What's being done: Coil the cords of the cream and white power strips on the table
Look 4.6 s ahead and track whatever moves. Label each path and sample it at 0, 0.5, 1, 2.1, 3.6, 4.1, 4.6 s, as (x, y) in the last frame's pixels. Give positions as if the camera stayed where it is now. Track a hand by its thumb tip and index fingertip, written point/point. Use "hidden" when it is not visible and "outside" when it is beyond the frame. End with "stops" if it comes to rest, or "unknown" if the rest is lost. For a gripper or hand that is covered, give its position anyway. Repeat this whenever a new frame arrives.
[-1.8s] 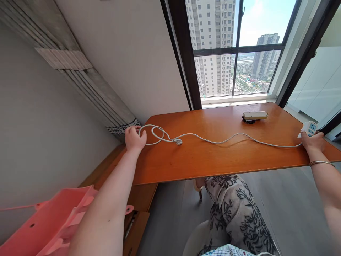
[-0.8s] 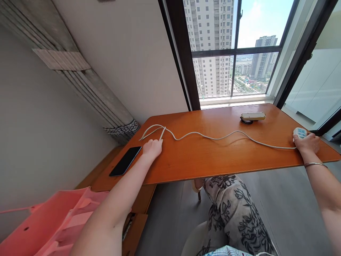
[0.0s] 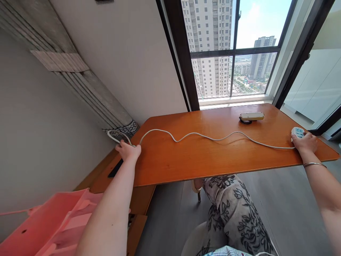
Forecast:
cream power strip with black cord: (251, 116) (251, 116) (251, 116) (251, 116) (253, 116) (254, 119) (244, 118)
left hand: (139, 145)/(124, 140) (151, 145)/(147, 142) (183, 141)/(182, 133) (193, 139)/(194, 135) (196, 141)/(198, 140) (196, 141)/(198, 141) (196, 141)/(197, 137)
right hand: (291, 134)/(302, 134) (291, 134)/(302, 134) (292, 135)/(302, 133) (256, 124)/(261, 116) (246, 124)/(246, 113) (249, 122)/(250, 114) (238, 119)/(245, 110)

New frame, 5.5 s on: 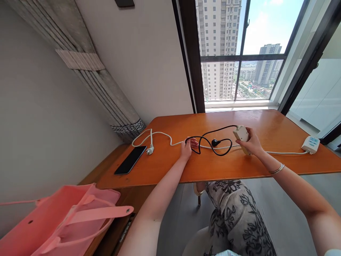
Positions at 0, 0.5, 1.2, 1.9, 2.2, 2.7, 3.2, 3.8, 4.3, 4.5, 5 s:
white power strip with white cord: (311, 144) (311, 144) (311, 144) (311, 144) (311, 144) (311, 144) (311, 144) (311, 144) (307, 141) (304, 140) (304, 140)
cream power strip with black cord: (243, 139) (261, 135) (275, 137) (297, 143) (304, 148) (310, 157) (311, 155) (330, 155) stops
left hand: (187, 135)/(194, 140) (192, 136)/(192, 138) (219, 160)/(220, 157) (165, 125)/(166, 125) (141, 135)/(140, 132) (151, 136)/(152, 134) (165, 144)/(163, 142) (190, 145)/(189, 139) (186, 150)/(183, 149) (183, 150)/(179, 151) (176, 148)/(178, 147)
right hand: (235, 140)/(242, 129) (254, 132)/(264, 125) (266, 136)/(278, 128) (286, 140)/(300, 132) (299, 154)/(303, 143) (315, 162)/(305, 153) unknown

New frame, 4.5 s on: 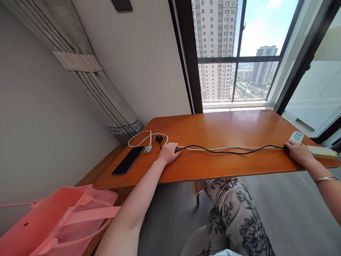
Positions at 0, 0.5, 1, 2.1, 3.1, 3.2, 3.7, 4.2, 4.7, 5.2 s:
white power strip with white cord: (296, 138) (296, 138) (297, 138) (303, 145) (298, 149) (299, 148) (302, 151) (306, 153) (310, 164) (322, 172)
cream power strip with black cord: (321, 151) (320, 152) (320, 153) (314, 151) (312, 152) (312, 153) (304, 154) (306, 156) (309, 159) (306, 163)
left hand: (181, 150)/(177, 151) (174, 148)/(176, 147) (174, 149)/(175, 145) (215, 154)/(215, 152) (206, 151)/(205, 155) (207, 151)/(205, 155) (212, 156)/(210, 151) (210, 154)/(212, 153) (212, 150)/(213, 146) (193, 144)/(190, 147)
right hand: (290, 146)/(285, 147) (287, 147)/(284, 146) (283, 150)/(281, 147) (261, 150)/(259, 145) (265, 151)/(261, 147) (264, 151)/(259, 148) (256, 157)/(252, 148) (230, 161)/(228, 146) (235, 151)/(238, 151) (268, 108)/(267, 121)

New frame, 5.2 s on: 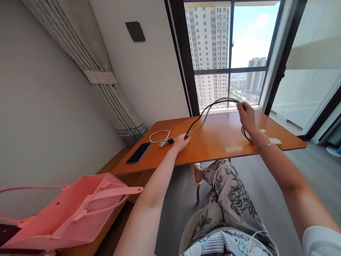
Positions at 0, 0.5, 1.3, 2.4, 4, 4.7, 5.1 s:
white power strip with white cord: (263, 132) (242, 136) (230, 137) (227, 138) (214, 162) (202, 141) (212, 151)
cream power strip with black cord: (273, 142) (247, 142) (235, 146) (233, 148) (201, 187) (195, 154) (210, 162)
left hand: (191, 137)/(188, 140) (203, 128)/(202, 134) (217, 124)/(215, 128) (222, 133)/(220, 137) (209, 148)/(206, 152) (185, 118)/(186, 121) (209, 138)/(212, 132)
right hand: (237, 101)/(240, 111) (235, 81)/(232, 93) (222, 70)/(218, 83) (241, 11)/(248, 26) (266, 91)/(254, 100) (247, 149)/(243, 150) (232, 157)/(231, 159)

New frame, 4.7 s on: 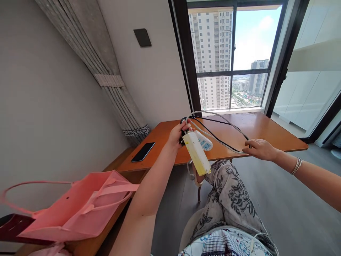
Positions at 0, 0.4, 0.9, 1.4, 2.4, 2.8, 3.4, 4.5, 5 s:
white power strip with white cord: (204, 141) (212, 150) (212, 160) (212, 169) hidden hidden hidden hidden hidden
cream power strip with black cord: (197, 153) (211, 160) (224, 173) (217, 178) (213, 171) (215, 167) (215, 169) (214, 175) (221, 173)
left hand: (187, 118)/(188, 121) (210, 137)/(213, 132) (231, 157)/(227, 145) (224, 156)/(221, 155) (217, 152)/(217, 149) (216, 145)/(215, 145) (218, 140)/(216, 128) (220, 143)/(221, 146) (222, 134)/(221, 125)
right hand: (247, 149)/(243, 150) (231, 155)/(231, 158) (221, 118)/(223, 129) (220, 129)/(221, 124) (226, 142)/(226, 142) (222, 143)/(226, 147) (222, 136)/(222, 129) (224, 140)/(219, 144) (224, 138)/(221, 137)

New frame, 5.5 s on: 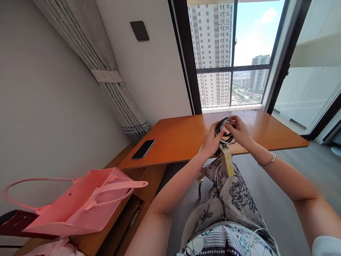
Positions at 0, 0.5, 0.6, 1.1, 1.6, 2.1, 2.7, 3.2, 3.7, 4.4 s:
white power strip with white cord: hidden hidden hidden hidden hidden hidden hidden (228, 150) (226, 141) (207, 107)
cream power strip with black cord: (228, 161) (230, 167) (230, 168) (237, 162) (237, 159) (235, 169) (227, 180) (234, 156) (231, 150) (193, 112)
left hand: (224, 130)/(222, 122) (226, 134)/(230, 119) (227, 133)/(230, 121) (228, 130)/(226, 121) (227, 128)/(222, 124) (231, 134)/(228, 125) (224, 132)/(228, 125) (228, 160)/(225, 130) (238, 149)/(229, 139) (181, 98)/(193, 101)
right hand: (224, 124)/(228, 121) (221, 128)/(227, 124) (222, 127)/(229, 122) (231, 117)/(242, 115) (224, 116)/(227, 113) (216, 121)/(215, 116) (213, 117)/(210, 114) (231, 92)/(234, 85) (242, 84)/(240, 83) (202, 151)/(203, 149)

